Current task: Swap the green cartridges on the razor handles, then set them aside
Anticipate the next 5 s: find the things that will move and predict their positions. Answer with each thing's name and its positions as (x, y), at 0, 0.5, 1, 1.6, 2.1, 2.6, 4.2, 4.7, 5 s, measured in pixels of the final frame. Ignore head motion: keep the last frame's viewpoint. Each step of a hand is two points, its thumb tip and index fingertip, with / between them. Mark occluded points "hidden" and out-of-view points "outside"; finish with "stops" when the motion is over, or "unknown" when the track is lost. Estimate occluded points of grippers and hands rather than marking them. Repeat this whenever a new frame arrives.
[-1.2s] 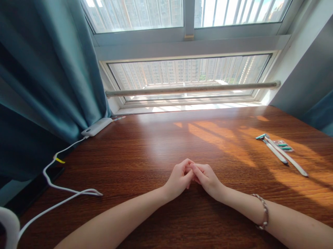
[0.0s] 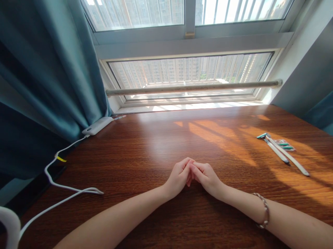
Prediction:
left hand: (193, 161)/(195, 172) (194, 161)/(198, 169) (193, 161)/(201, 163) (193, 161)/(201, 163) (194, 161)/(201, 163) (194, 161)/(201, 163) (193, 161)/(199, 167) (202, 170)/(203, 175) (224, 176)/(217, 185)
right hand: (191, 165)/(192, 181) (193, 162)/(195, 177) (193, 162)/(196, 177) (193, 161)/(196, 177) (193, 161)/(196, 177) (193, 161)/(196, 177) (202, 159)/(205, 165) (283, 138)/(284, 139) (282, 145)/(287, 147)

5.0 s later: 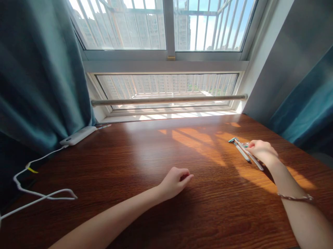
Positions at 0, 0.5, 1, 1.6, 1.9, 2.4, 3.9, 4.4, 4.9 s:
gray and black razor handle: (241, 151) (239, 148) (227, 149) (177, 147) (166, 156) (163, 162) stops
white toothbrush: (249, 154) (246, 148) (251, 140) (221, 138) (196, 145) (191, 149) (178, 157) (180, 157) (183, 158)
clear pack of green cartridges: (246, 146) (248, 145) (245, 147) (221, 145) (197, 150) (192, 153) (189, 153) stops
green razor cartridge: (232, 140) (232, 140) (219, 144) (175, 132) (160, 141) (158, 146) (161, 145) stops
left hand: (193, 176)/(189, 185) (247, 159)/(246, 155) (244, 158)/(242, 156) (183, 159)/(177, 153) (171, 166)/(169, 158) (165, 172)/(165, 166) stops
right hand: (246, 148)/(250, 149) (247, 152)/(252, 151) (247, 144)/(252, 144) (218, 144)/(225, 140) (195, 148)/(202, 143) (191, 153)/(199, 146) (183, 165)/(180, 162) (183, 165)/(182, 160) (187, 157)/(185, 148)

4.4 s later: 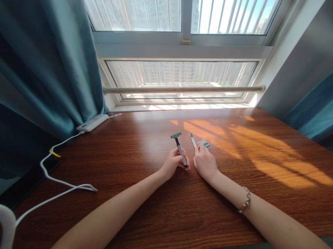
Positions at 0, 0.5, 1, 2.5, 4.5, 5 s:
left hand: (185, 161)/(186, 156) (185, 160)/(185, 155) (186, 160)/(186, 156) (182, 150)/(180, 146) unknown
right hand: (198, 155)/(197, 150) (202, 148)/(200, 138) (203, 146)/(204, 134) (185, 167)/(182, 157) unknown

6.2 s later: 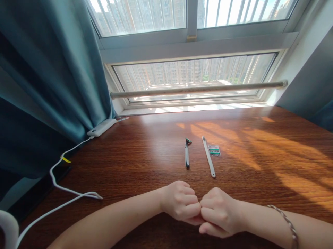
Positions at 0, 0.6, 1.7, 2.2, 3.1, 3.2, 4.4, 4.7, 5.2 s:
left hand: (205, 225)/(189, 211) (205, 222)/(190, 209) (205, 221)/(190, 208) (205, 221)/(190, 208) (205, 221)/(190, 209) (205, 221)/(190, 209) (205, 221)/(190, 208) (205, 221)/(190, 208) (204, 215)/(190, 206)
right hand: (202, 237)/(207, 225) (200, 232)/(206, 220) (199, 227)/(205, 219) (199, 227)/(205, 219) (199, 226)/(204, 219) (199, 225)/(205, 219) (198, 224)/(205, 219) (198, 224)/(205, 218) (200, 216)/(205, 215)

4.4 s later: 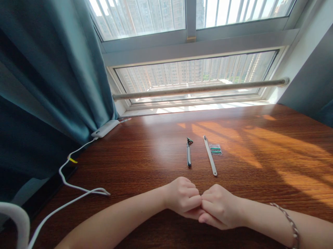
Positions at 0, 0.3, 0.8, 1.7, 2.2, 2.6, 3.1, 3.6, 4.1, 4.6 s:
gray and black razor handle: (189, 154) (189, 154) (189, 154) (191, 154) (205, 165) (202, 172) (190, 181) (192, 179) (193, 182) (192, 183)
green razor cartridge: (190, 140) (190, 140) (190, 140) (197, 142) (215, 147) (217, 157) (193, 156) (206, 164) (206, 167) (206, 168)
left hand: (206, 218)/(192, 206) (207, 217)/(192, 205) (206, 212)/(192, 203) (189, 165)/(194, 158) (199, 186)/(207, 180) (203, 192)/(201, 171) (191, 169)/(199, 175) (199, 174)/(198, 181) (198, 170)/(202, 191) (199, 172)/(199, 191)
right hand: (200, 221)/(207, 216) (200, 220)/(207, 215) (201, 213)/(207, 212) (208, 168)/(205, 174) (208, 163)/(205, 165) (203, 175)/(198, 171) (200, 184)/(198, 191) (209, 173)/(202, 159) (210, 178)/(200, 161) (210, 179)/(200, 161)

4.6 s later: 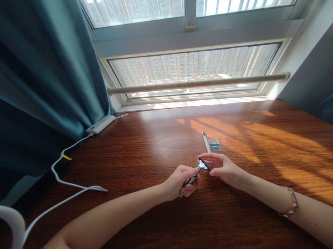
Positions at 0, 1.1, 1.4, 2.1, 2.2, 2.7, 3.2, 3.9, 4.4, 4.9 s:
gray and black razor handle: (191, 179) (190, 178) (189, 177) (186, 176) (185, 174) (183, 170) (182, 170) (185, 172) (180, 164) (181, 167)
white toothbrush: (208, 146) (208, 146) (208, 146) (208, 146) (208, 146) (208, 146) (208, 146) (207, 148) (222, 146) (208, 166)
green razor cartridge: (205, 164) (205, 161) (205, 159) (204, 159) (204, 159) (202, 167) (200, 171) stops
left hand: (198, 168)/(198, 187) (197, 165)/(199, 186) (194, 164)/(198, 184) (189, 159)/(194, 180) (188, 158)/(194, 175) (185, 155)/(189, 168) (185, 154)/(189, 167) (189, 158)/(192, 170) (186, 165)/(187, 167) (185, 170)/(187, 170)
right hand: (209, 175)/(199, 157) (208, 170)/(200, 154) (209, 166)/(200, 154) (209, 165)/(200, 155) (209, 165)/(200, 155) (204, 176)/(200, 163) (201, 178)/(198, 167) (212, 157)/(209, 152) (227, 158)/(223, 149) (225, 173)/(218, 169)

